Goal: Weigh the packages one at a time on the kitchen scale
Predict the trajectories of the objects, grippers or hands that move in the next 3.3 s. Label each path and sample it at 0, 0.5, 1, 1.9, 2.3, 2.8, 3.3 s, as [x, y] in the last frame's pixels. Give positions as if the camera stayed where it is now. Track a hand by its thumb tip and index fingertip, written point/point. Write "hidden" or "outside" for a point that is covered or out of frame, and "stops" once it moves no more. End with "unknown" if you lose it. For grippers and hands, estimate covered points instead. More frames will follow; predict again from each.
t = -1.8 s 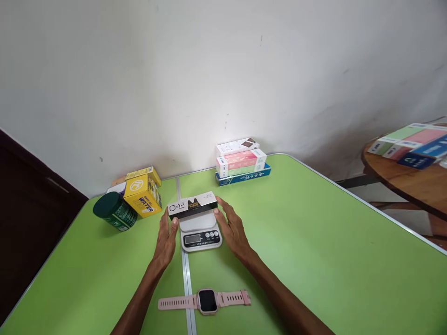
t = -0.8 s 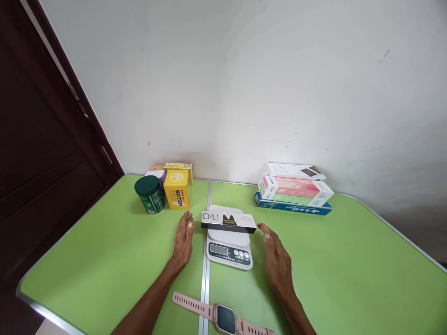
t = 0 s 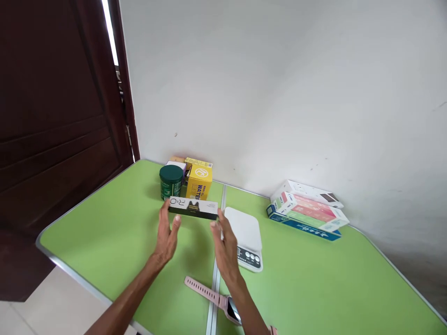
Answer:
black and white R&O box: [193, 207] [168, 203] [167, 202] [162, 200] stops
pink toothpaste box: [312, 208] [312, 208] [312, 208] [312, 208] [321, 206] [268, 212] [247, 225]
left hand: [178, 215]/[169, 200] [166, 208]/[150, 191] [166, 203]/[154, 187] [276, 207]/[261, 188] [321, 201]/[290, 189] [254, 207]/[237, 193] [224, 219]/[213, 205]
right hand: [212, 222]/[217, 208] [189, 205]/[201, 199] [186, 200]/[198, 188] [369, 227]/[363, 223] [376, 218]/[353, 213] [308, 235]/[296, 222] [288, 248]/[272, 235]

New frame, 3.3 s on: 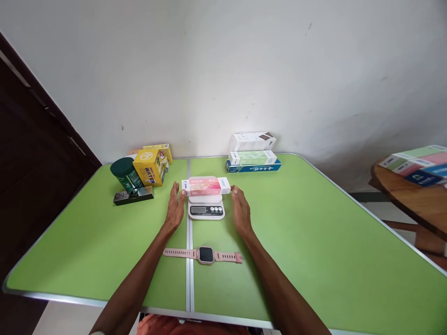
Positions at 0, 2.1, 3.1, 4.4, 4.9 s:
pink toothpaste box: [205, 186] [125, 193] [128, 193] stops
light green toothpaste box: [252, 157] [252, 157] [252, 157] [272, 175] [205, 184]
blue toothpaste box: [254, 167] [254, 167] [247, 164] [264, 188] [276, 187]
left hand: [183, 189]/[176, 181] [113, 199]/[106, 196] [141, 188]/[95, 176] [256, 161]/[234, 160] unknown
right hand: [235, 190]/[228, 186] [132, 200]/[142, 183] [276, 146]/[279, 150] [298, 181]/[292, 179] [224, 184]/[219, 181]

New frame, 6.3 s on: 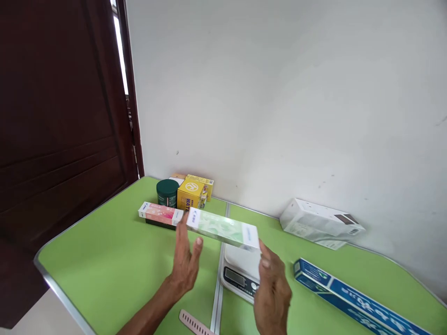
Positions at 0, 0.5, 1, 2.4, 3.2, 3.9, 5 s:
light green toothpaste box: [222, 229] [160, 207] stops
blue toothpaste box: [356, 302] [356, 302] [356, 302] [253, 243] [248, 249] [252, 257] [158, 200]
left hand: [197, 237]/[184, 215] [148, 206]/[142, 199] [168, 217]/[146, 198] [236, 240]/[215, 218] [205, 231]/[203, 228] [221, 255]/[209, 232] [137, 194]/[133, 190]

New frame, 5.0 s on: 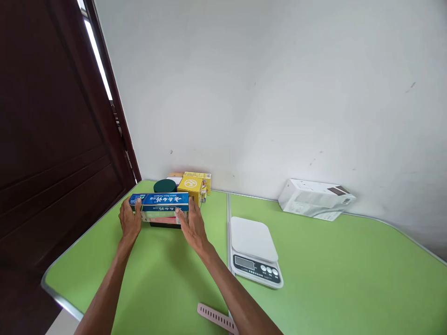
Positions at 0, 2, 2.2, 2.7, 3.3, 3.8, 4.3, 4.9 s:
white box with brown pictures: [315, 200] [355, 223] [426, 292] [376, 281] [260, 224] stops
right hand: [178, 209]/[187, 195] [413, 243]/[377, 242] outside outside/[402, 307] [291, 247]/[278, 236] [311, 253]/[292, 248] [312, 254]/[291, 251] [297, 252]/[294, 236]

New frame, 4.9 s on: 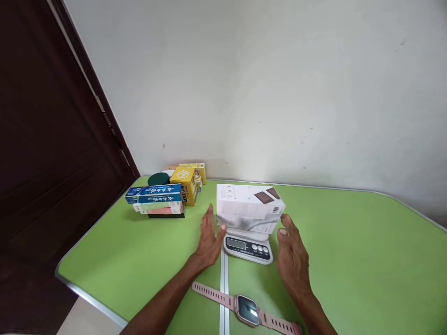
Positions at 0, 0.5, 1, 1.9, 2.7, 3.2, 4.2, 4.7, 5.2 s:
blue toothpaste box: [154, 194] [154, 194] [154, 194] [156, 195] [211, 193] [245, 214] [246, 213] [311, 205] [309, 187]
white box with brown pictures: [249, 208] [220, 215] [130, 227] [131, 222] stops
left hand: [225, 224]/[212, 206] [201, 229]/[186, 209] [111, 238]/[110, 228] [131, 188]/[126, 192] [183, 188]/[177, 184] [217, 204]/[210, 200] [215, 220]/[207, 207] [284, 197]/[269, 191] [302, 197]/[278, 180]
right hand: [282, 229]/[283, 215] [243, 233]/[249, 216] [137, 245]/[151, 221] [172, 201]/[186, 187] [234, 198]/[244, 182] [273, 224]/[278, 210] [289, 232]/[280, 221] [358, 213]/[345, 211] [324, 193]/[346, 194]

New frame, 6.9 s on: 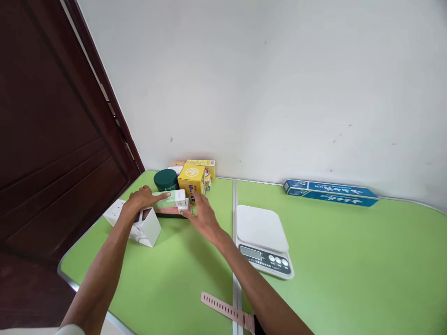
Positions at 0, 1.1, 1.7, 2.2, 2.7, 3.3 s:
light green toothpaste box: [168, 198] [184, 213] [236, 201] [257, 221] stops
left hand: [169, 193]/[150, 196] [188, 206]/[170, 200] [221, 190]/[202, 175] [246, 213]/[223, 201] [229, 217]/[220, 205] [231, 221]/[227, 207]
right hand: [183, 211]/[189, 192] [194, 227]/[206, 207] [258, 221]/[270, 201] [284, 240]/[287, 220] [342, 233]/[316, 230] [280, 231]/[292, 216]

